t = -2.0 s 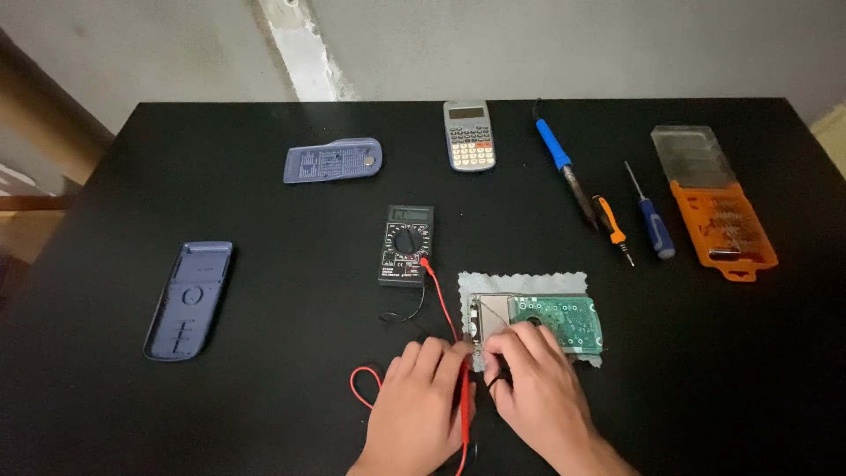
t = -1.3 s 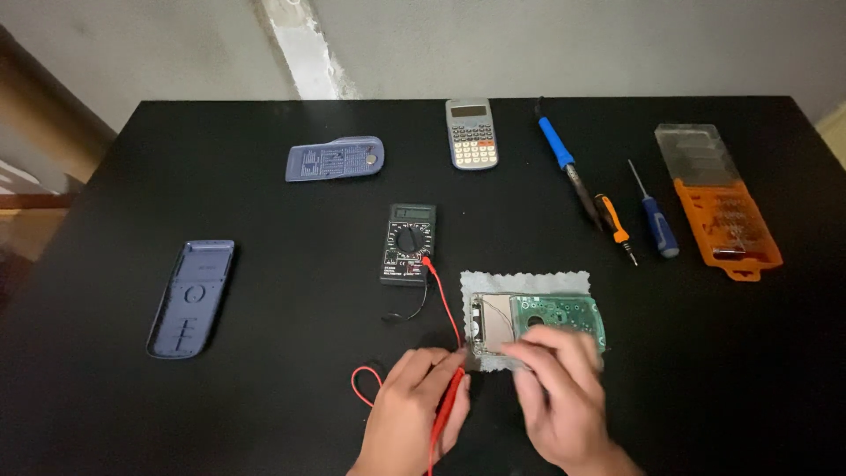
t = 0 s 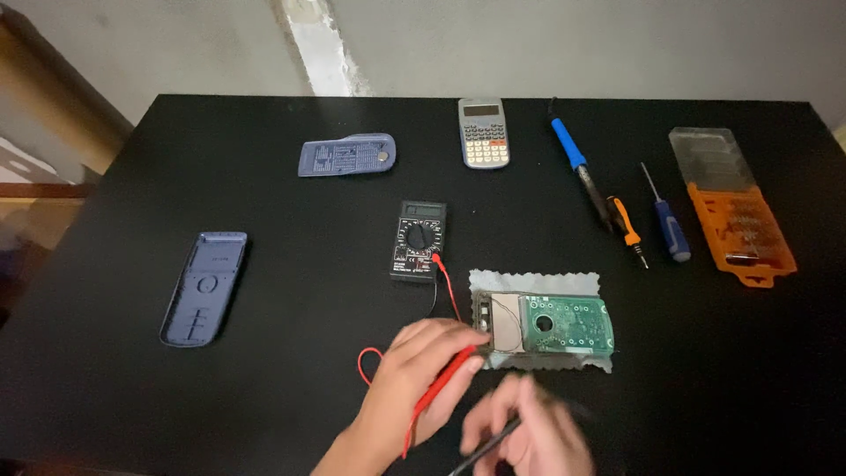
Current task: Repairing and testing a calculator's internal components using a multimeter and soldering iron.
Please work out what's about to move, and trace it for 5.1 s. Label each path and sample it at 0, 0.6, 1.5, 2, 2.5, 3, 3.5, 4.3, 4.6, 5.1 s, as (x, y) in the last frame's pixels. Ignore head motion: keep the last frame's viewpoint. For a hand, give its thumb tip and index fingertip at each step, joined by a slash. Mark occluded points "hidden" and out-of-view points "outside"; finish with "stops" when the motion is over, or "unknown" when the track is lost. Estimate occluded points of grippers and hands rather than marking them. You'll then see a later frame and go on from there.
red multimeter probe: (443, 379) (447, 388) (450, 390) (450, 388) (448, 387) (446, 391) (455, 401) stops
black multimeter probe: (494, 442) (544, 339) (535, 347) (535, 348) (538, 348) (537, 350) (537, 352) (519, 386) (519, 370) (519, 376)
left hand: (480, 368)/(486, 340) (467, 378)/(480, 360) (467, 380)/(480, 361) (467, 378)/(477, 361) (466, 375)/(474, 358) (463, 379)/(469, 366) (470, 372)/(476, 353) stops
right hand: (532, 377)/(502, 426) (514, 322)/(530, 340) (512, 328)/(530, 351) (513, 330)/(529, 351) (517, 330)/(536, 351) (515, 331)/(536, 352) (513, 330)/(533, 352) (508, 360)/(497, 347) (517, 368)/(501, 353) (510, 373)/(501, 361)

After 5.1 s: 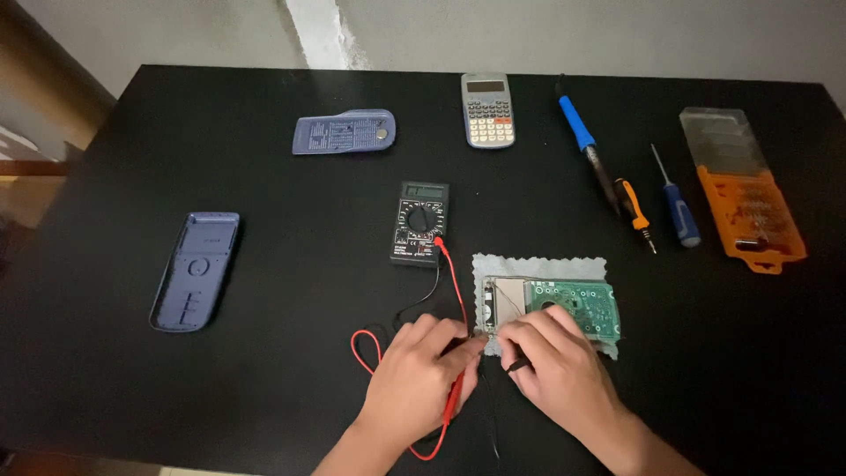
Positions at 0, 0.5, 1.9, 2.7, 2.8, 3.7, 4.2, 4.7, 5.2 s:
red multimeter probe: (456, 389) (457, 390) (479, 384) stops

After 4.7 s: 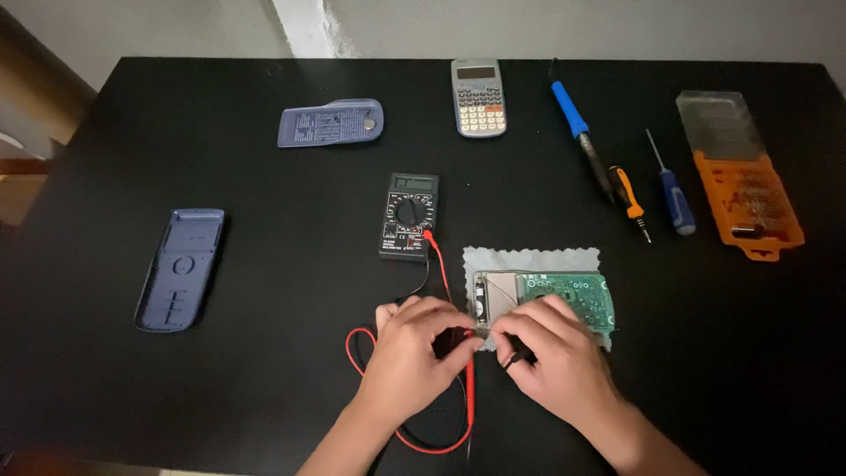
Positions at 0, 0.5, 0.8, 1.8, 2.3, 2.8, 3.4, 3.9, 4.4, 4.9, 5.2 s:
black multimeter probe: (518, 354) (512, 351) (510, 350) (508, 329) (504, 323) (501, 320) (494, 318) (501, 326) (515, 324) (561, 315) (574, 356)
left hand: (476, 347)/(472, 333) (477, 345)/(476, 332) (480, 344)/(480, 335) (477, 355)/(485, 306) (476, 349)/(488, 307) (475, 349)/(487, 307) (477, 347)/(483, 310) (472, 360)/(487, 304) (478, 344)/(482, 307) (480, 339)/(481, 302) (448, 367)/(470, 349)
right hand: (503, 344)/(498, 332) (500, 344)/(496, 340) (500, 347)/(497, 344) (504, 340)/(507, 332) (499, 337)/(502, 329) (501, 332)/(501, 326) (502, 324)/(504, 322) (506, 330)/(498, 322) (513, 330)/(506, 323) (531, 296)/(520, 275) (565, 342)/(539, 337)

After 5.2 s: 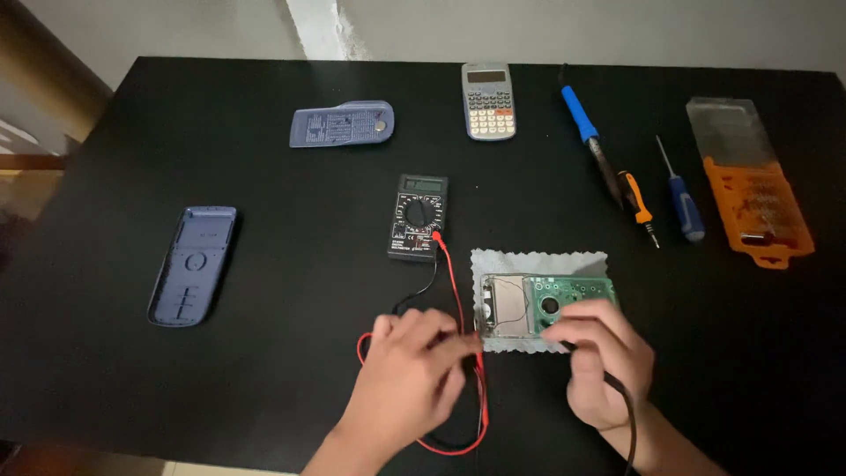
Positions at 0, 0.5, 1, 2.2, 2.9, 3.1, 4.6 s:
red multimeter probe: (480, 374) (482, 378) (464, 380) (458, 379) (458, 378) (454, 380) (450, 377)
black multimeter probe: (582, 357) (564, 353) (564, 356) (544, 355) stops
left hand: (455, 365)/(477, 348) (464, 380)/(478, 347) (460, 363)/(464, 340) (472, 378)/(482, 351) (472, 378)/(481, 355) (470, 380)/(479, 360) (467, 372)/(475, 356)
right hand: (573, 343)/(547, 338) (545, 335)/(550, 343) (543, 336)/(551, 348) (517, 337)/(539, 359) stops

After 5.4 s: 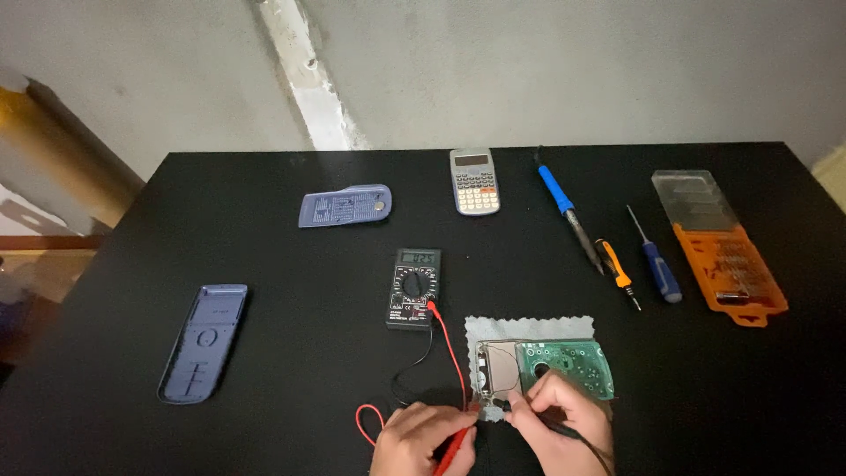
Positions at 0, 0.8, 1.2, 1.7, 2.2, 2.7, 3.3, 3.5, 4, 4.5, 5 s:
left hand: (470, 441)/(474, 426) (468, 442)/(473, 425) (463, 441)/(469, 426) (471, 438)/(476, 419) (467, 434)/(476, 417) (470, 436)/(475, 418) (462, 428)/(466, 411) (465, 430)/(470, 412) (468, 435)/(470, 419) stops

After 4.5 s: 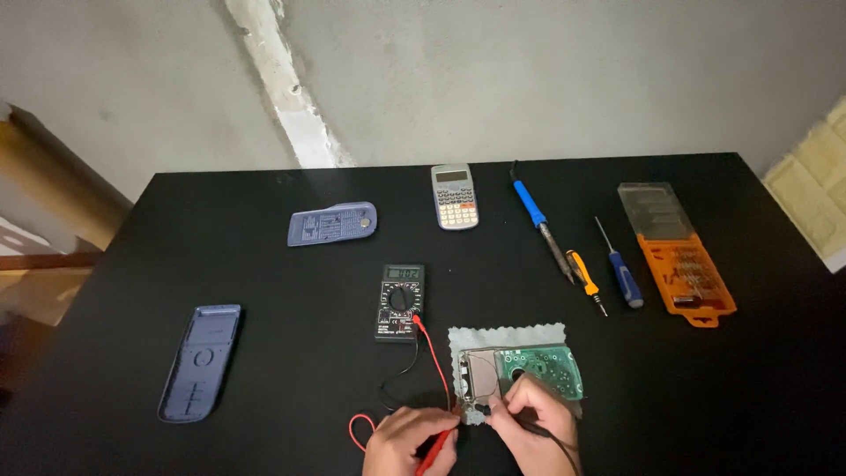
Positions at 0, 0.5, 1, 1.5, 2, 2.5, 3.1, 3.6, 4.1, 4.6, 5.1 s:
red multimeter probe: (436, 447) (436, 445) (436, 444) (435, 446) (415, 443) (310, 400) (361, 378) (324, 362) (294, 339) (248, 301) (241, 290)
black multimeter probe: (514, 419) (515, 416) (514, 417) (513, 418) (522, 417) (364, 378) (367, 377) (354, 364) (322, 342) (275, 299) (263, 292)
black digital multimeter: (399, 301) (399, 301) (399, 301) (399, 301) (399, 301) (399, 301) (399, 301) (399, 301) (380, 298) (336, 284) (333, 289)
left hand: (451, 443)/(455, 426) (453, 444)/(457, 427) (451, 444)/(457, 430) (453, 444)/(457, 429) (434, 430)/(435, 416) (311, 423)/(325, 378) (408, 448)/(408, 422) (387, 445)/(357, 397) (352, 411)/(324, 370) (308, 359)/(274, 326) (270, 350)/(246, 325)
right hand: (493, 407)/(515, 425) (493, 403)/(515, 421) (492, 405)/(514, 423) (491, 405)/(511, 424) (510, 398)/(506, 409) (369, 407)/(359, 393) (452, 462)/(447, 445) (441, 381)/(421, 335) (415, 321)/(389, 253) (368, 274)/(365, 238) (385, 288)/(382, 254)

